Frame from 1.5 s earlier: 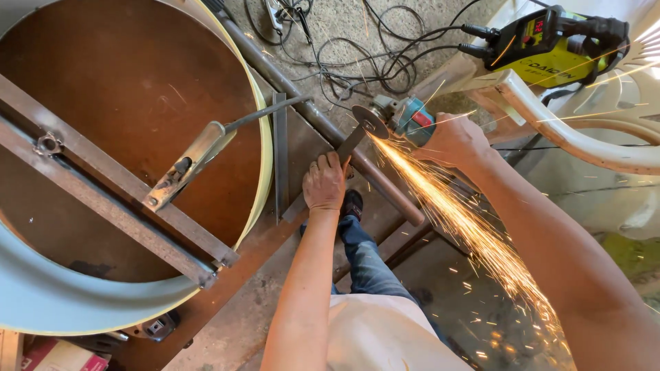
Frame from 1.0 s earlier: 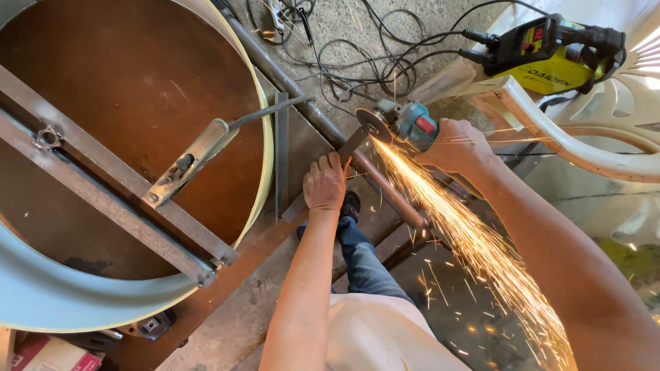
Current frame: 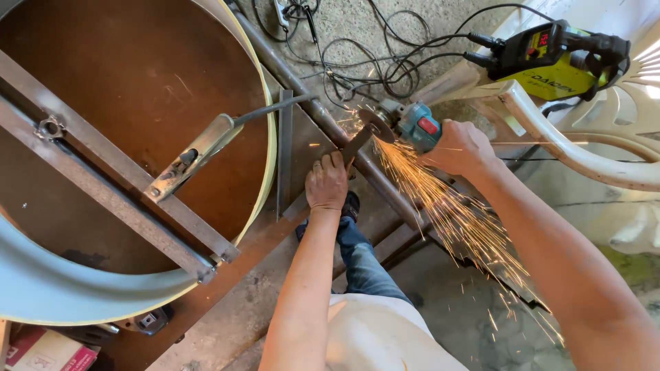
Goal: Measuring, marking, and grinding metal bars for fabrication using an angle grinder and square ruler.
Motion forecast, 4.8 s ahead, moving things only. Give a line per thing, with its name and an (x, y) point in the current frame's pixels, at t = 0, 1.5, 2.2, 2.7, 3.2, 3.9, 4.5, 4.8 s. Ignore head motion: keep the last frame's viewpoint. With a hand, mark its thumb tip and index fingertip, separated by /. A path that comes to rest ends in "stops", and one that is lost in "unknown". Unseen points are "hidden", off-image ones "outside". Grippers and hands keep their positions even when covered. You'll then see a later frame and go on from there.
teal angle grinder: (420, 127) (470, 114) (459, 106) (465, 107) (463, 108) (474, 125) (477, 165) (474, 158)
short dark steel bar: (328, 172) (327, 165) (297, 181) (319, 173) (321, 194) (338, 142) (345, 121) (341, 117)
left hand: (348, 158)/(334, 159) (351, 155)/(331, 156) (313, 171)/(293, 163) (337, 169)/(324, 166) (320, 185)/(331, 191) (343, 134)/(343, 139) (352, 120)/(353, 127) (349, 116)/(349, 122)
right hand: (420, 162)/(447, 145) (469, 147)/(485, 132) (466, 137)/(482, 122) (470, 138)/(485, 121) (471, 137)/(480, 119) (476, 157)/(491, 144) (473, 194)/(489, 183) (468, 191)/(490, 180)

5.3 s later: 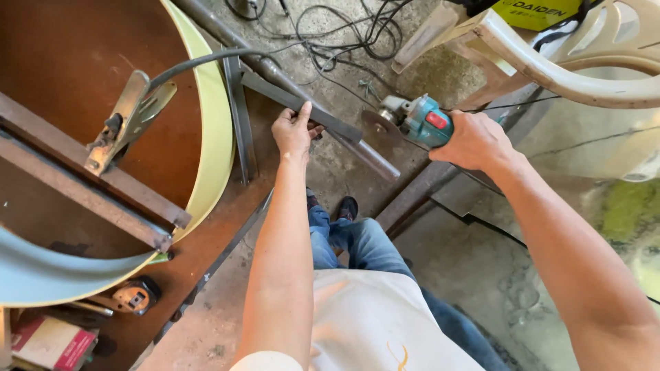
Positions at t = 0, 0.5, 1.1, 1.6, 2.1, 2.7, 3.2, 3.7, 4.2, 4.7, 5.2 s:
teal angle grinder: (427, 122) (424, 120) (422, 119) (420, 119) (417, 119) (419, 116) (411, 119) (410, 119) (406, 117) (401, 115) (399, 114)
short dark steel bar: (302, 106) (301, 103) (300, 105) (300, 105) (298, 106) (292, 115) stops
left hand: (308, 102)/(308, 108) (305, 97)/(306, 105) (305, 101)/(306, 107) (306, 102)/(307, 108) (305, 103)/(307, 108) (296, 111)/(296, 113) stops
right hand: (432, 155)/(450, 131) (433, 151)/(450, 129) (434, 152)/(453, 129) (432, 151)/(451, 127) (429, 150)/(449, 127) (427, 149)/(448, 121) (422, 150)/(439, 125) (420, 150)/(438, 125) (416, 150)/(435, 122) (412, 149)/(433, 122) (409, 150)/(432, 120)

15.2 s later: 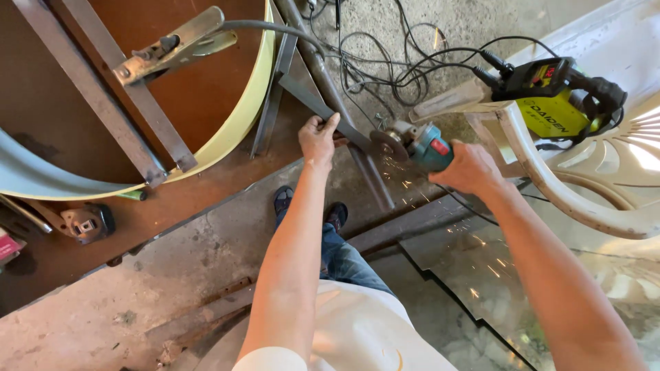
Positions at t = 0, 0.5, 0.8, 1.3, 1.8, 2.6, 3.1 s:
teal angle grinder: (431, 148) (442, 150) (437, 150) (436, 154) (435, 163) (456, 167) (472, 180)
short dark steel bar: (328, 115) (337, 120) (335, 120) (336, 121) (336, 122) (339, 122) (342, 124)
left hand: (335, 118)/(333, 123) (342, 121)/(340, 126) (339, 117)/(337, 122) (341, 117)/(339, 121) (340, 118)/(338, 122) (344, 116)/(341, 122) (346, 125)/(353, 125)
right hand: (432, 180)/(454, 158) (445, 180)/(467, 166) (444, 181)/(464, 177) (443, 185)/(460, 175) (441, 190)/(456, 175) (454, 196)/(472, 184) (463, 204)/(483, 195)

